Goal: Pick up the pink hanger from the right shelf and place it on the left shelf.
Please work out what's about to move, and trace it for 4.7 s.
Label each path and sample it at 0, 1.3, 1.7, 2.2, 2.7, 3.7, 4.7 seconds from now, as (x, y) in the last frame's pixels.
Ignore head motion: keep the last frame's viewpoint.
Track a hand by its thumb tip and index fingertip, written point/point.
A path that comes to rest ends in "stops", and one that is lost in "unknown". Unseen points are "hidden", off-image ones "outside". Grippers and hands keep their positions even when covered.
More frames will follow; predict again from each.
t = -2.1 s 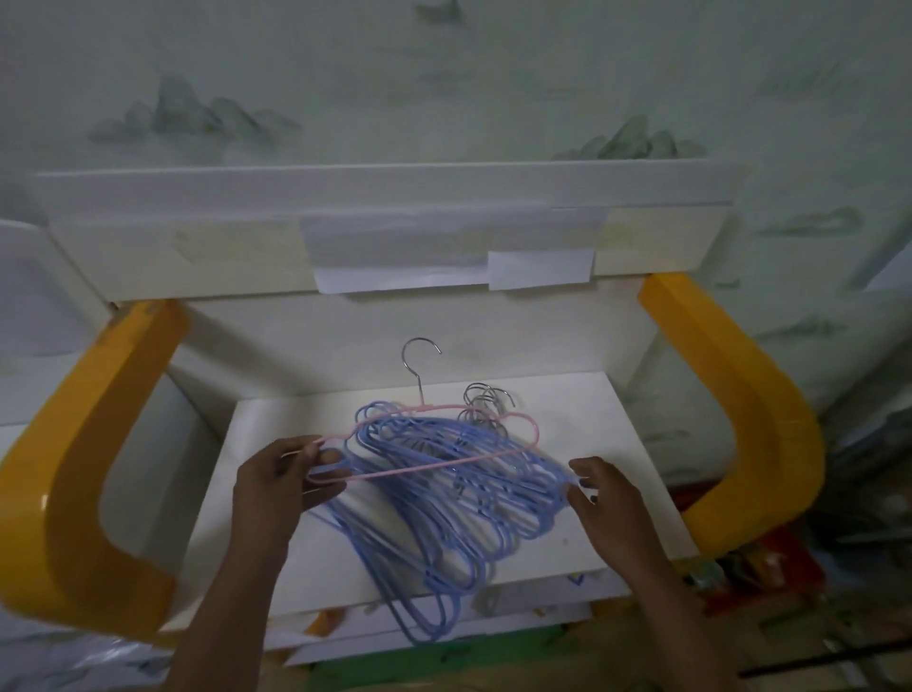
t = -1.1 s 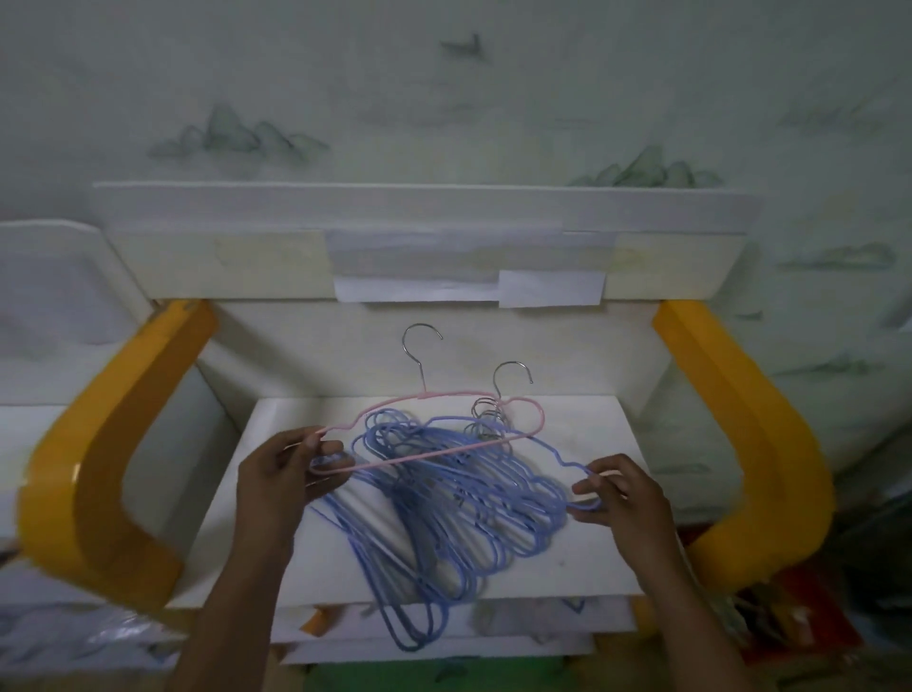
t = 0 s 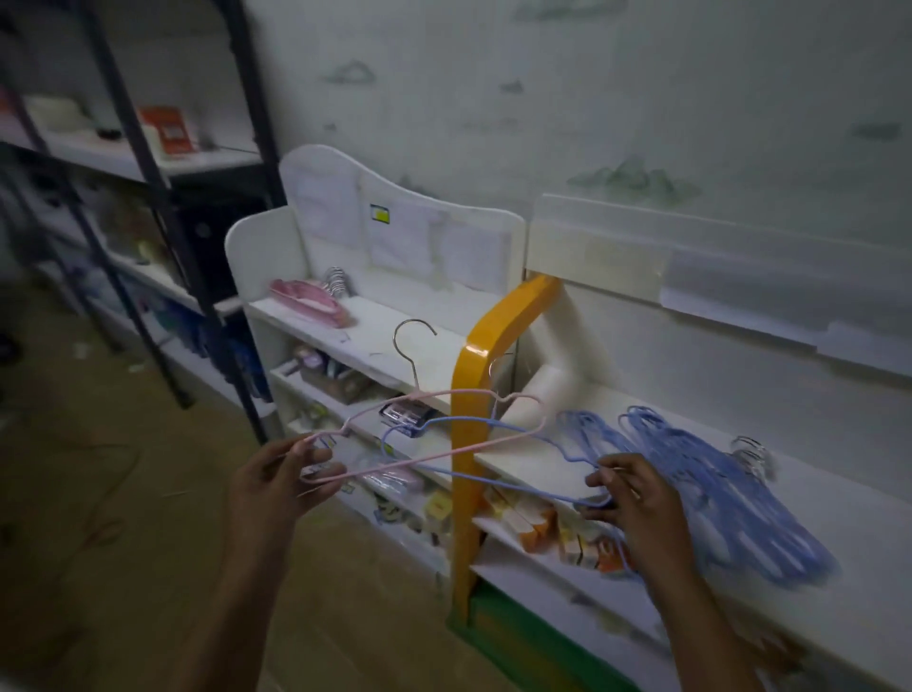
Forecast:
pink hanger: (423, 427) (275, 294) (324, 292) (365, 290) (374, 293) (320, 288) (301, 289)
blue hanger: (487, 452) (344, 326) (381, 323) (406, 333) (403, 349) stops
left hand: (302, 447)/(318, 443) (186, 302)/(200, 300) (248, 291)/(259, 292) (306, 282)/(314, 282) (326, 281)/(332, 283) (266, 274)/(274, 276) (266, 269)/(271, 271)
right hand: (606, 473)/(599, 472) (398, 323)/(392, 321) (430, 323)/(428, 320) (449, 343)/(445, 340) (446, 360)/(439, 359) (393, 323)/(398, 313) (342, 299)/(351, 296)

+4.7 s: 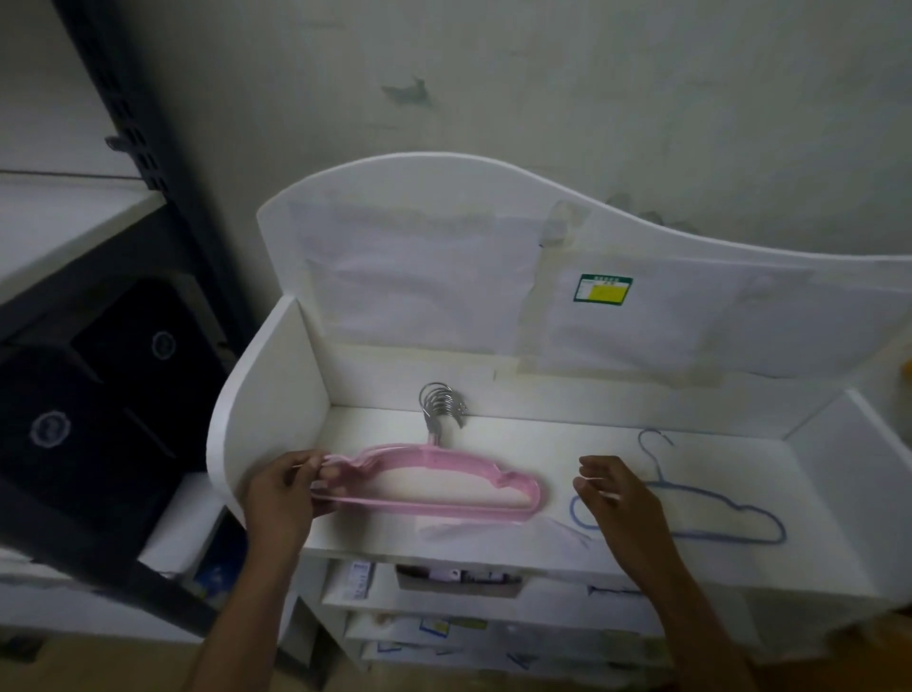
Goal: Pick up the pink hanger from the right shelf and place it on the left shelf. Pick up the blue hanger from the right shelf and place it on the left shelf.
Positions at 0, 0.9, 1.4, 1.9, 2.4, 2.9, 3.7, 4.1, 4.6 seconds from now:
pink hanger: (429, 477) (433, 477) (435, 475) (434, 477) (448, 490) (448, 490) hidden hidden hidden
left hand: (313, 462)/(324, 460) (324, 475)/(340, 455) (335, 483)/(359, 466) (335, 472)/(341, 453) (450, 462)/(459, 436) (806, 674)/(804, 624) outside outside outside
right hand: (579, 484)/(583, 466) (540, 479)/(527, 464) (532, 482)/(514, 476) (530, 478)/(534, 466) (682, 501)/(686, 477) outside outside outside outside

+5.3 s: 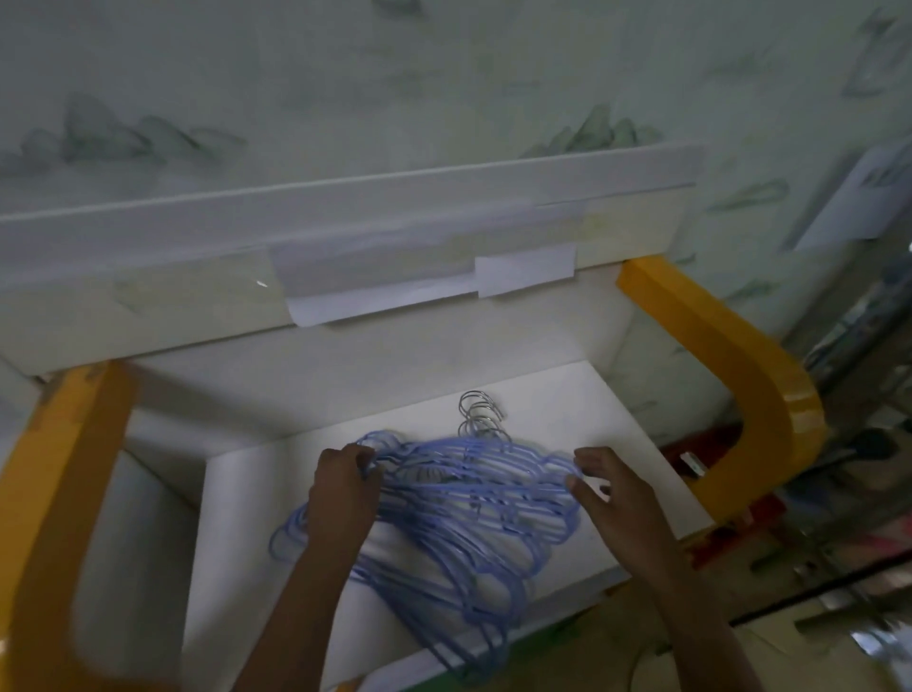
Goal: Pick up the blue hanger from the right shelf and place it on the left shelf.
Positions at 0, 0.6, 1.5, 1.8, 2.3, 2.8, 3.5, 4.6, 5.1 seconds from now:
blue hanger: (467, 464) (477, 462) (440, 431) (435, 427) (418, 419) (315, 480) outside outside outside
blue hanger: hidden hidden (471, 468) (470, 464) (472, 457) (380, 519) outside outside outside
left hand: (376, 468)/(371, 458) (374, 459)/(378, 458) (328, 454)/(342, 441) (316, 453)/(332, 440) (288, 458)/(304, 444) (113, 554)/(139, 524) unknown
right hand: (566, 480)/(573, 455) (594, 469)/(598, 448) (566, 477)/(568, 474) (571, 471)/(574, 469) (581, 452)/(579, 451) (518, 503)/(515, 496) outside outside outside

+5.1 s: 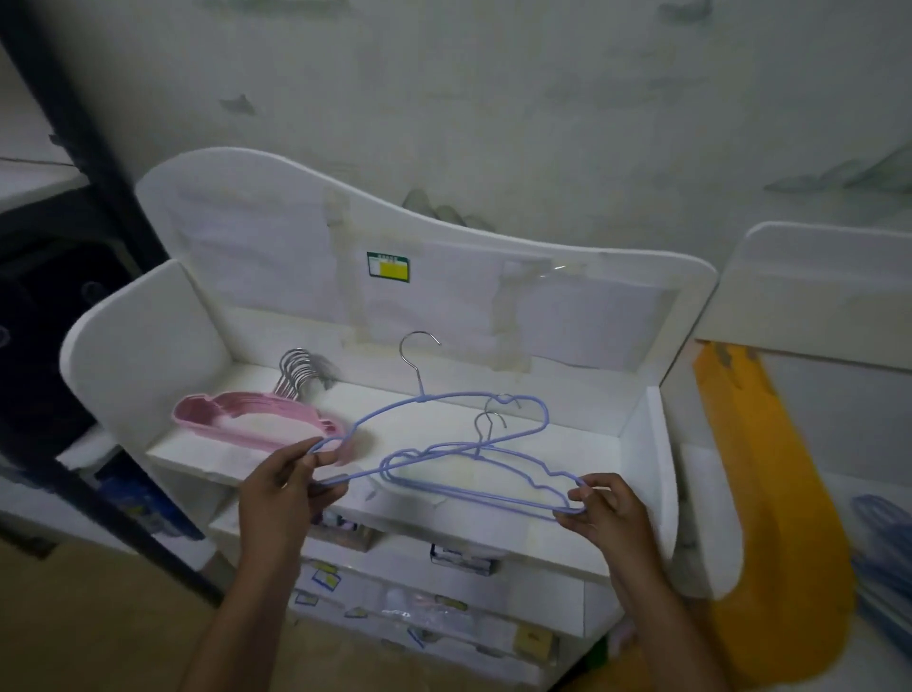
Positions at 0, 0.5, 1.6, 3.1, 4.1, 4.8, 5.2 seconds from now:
blue hanger: (428, 427) (438, 438) (484, 484) (485, 491) (473, 468) stops
blue hanger: (482, 471) (483, 485) (485, 489) (484, 492) (473, 469) stops
left hand: (309, 459)/(325, 445) (328, 433)/(340, 424) (381, 461)/(391, 449) (396, 452)/(407, 450) (484, 564)/(484, 513) outside outside
right hand: (583, 491)/(579, 490) (571, 498)/(563, 496) (575, 493)/(578, 486) (549, 494)/(548, 493) (702, 649)/(722, 613) outside outside

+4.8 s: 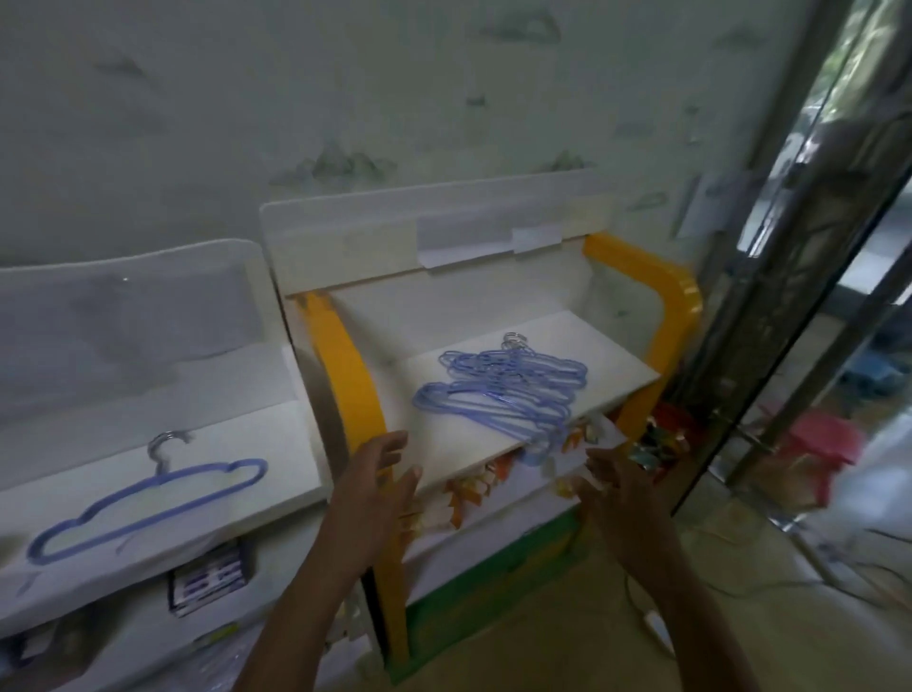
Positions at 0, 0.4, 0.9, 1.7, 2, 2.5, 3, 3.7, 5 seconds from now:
blue hanger: hidden hidden hidden (514, 362) (519, 364) (525, 358) (512, 336) (499, 327) (452, 423)
blue hanger: hidden hidden hidden hidden hidden hidden (526, 362) (522, 351) (513, 439)
left hand: (417, 463)/(406, 431) (476, 386)/(475, 363) (466, 367)/(463, 355) (462, 359)/(455, 357) (454, 362)/(457, 357) (470, 354)/(472, 354) (456, 344)/(460, 343) (446, 344)/(450, 341) (350, 503)/(361, 489)
right hand: (572, 480)/(582, 454) (606, 405)/(617, 387) (584, 370)/(589, 358) (570, 341)/(572, 329) (579, 338)/(579, 325) (589, 341)/(588, 329) (588, 348)/(587, 340) (583, 345)/(582, 344) (605, 409)/(598, 408)

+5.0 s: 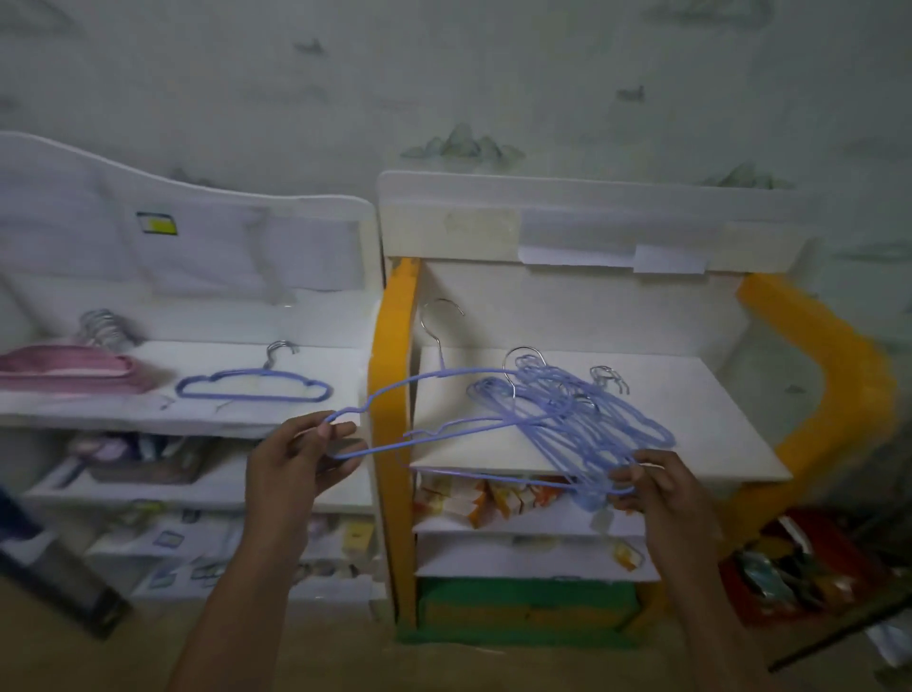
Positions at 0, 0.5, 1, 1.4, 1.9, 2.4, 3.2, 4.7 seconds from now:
blue hanger: (447, 404) (181, 433) (112, 374) (138, 334) (183, 331) (213, 343) (251, 371) (256, 379)
blue hanger: (513, 449) (283, 465) (224, 390) (235, 359) (252, 368) (259, 382) stops
left hand: (324, 430)/(337, 422) outside/(14, 510) outside (4, 385)/(18, 375) (79, 353)/(91, 348) (131, 351)/(138, 345) (180, 369)/(184, 367) (183, 378)/(198, 366)
right hand: (635, 466)/(627, 460) (408, 451)/(397, 450) (311, 378)/(306, 375) (307, 354)/(302, 349) (320, 371)/(316, 366) (327, 383)/(320, 380) (334, 376)/(333, 374) (320, 379)/(320, 382)

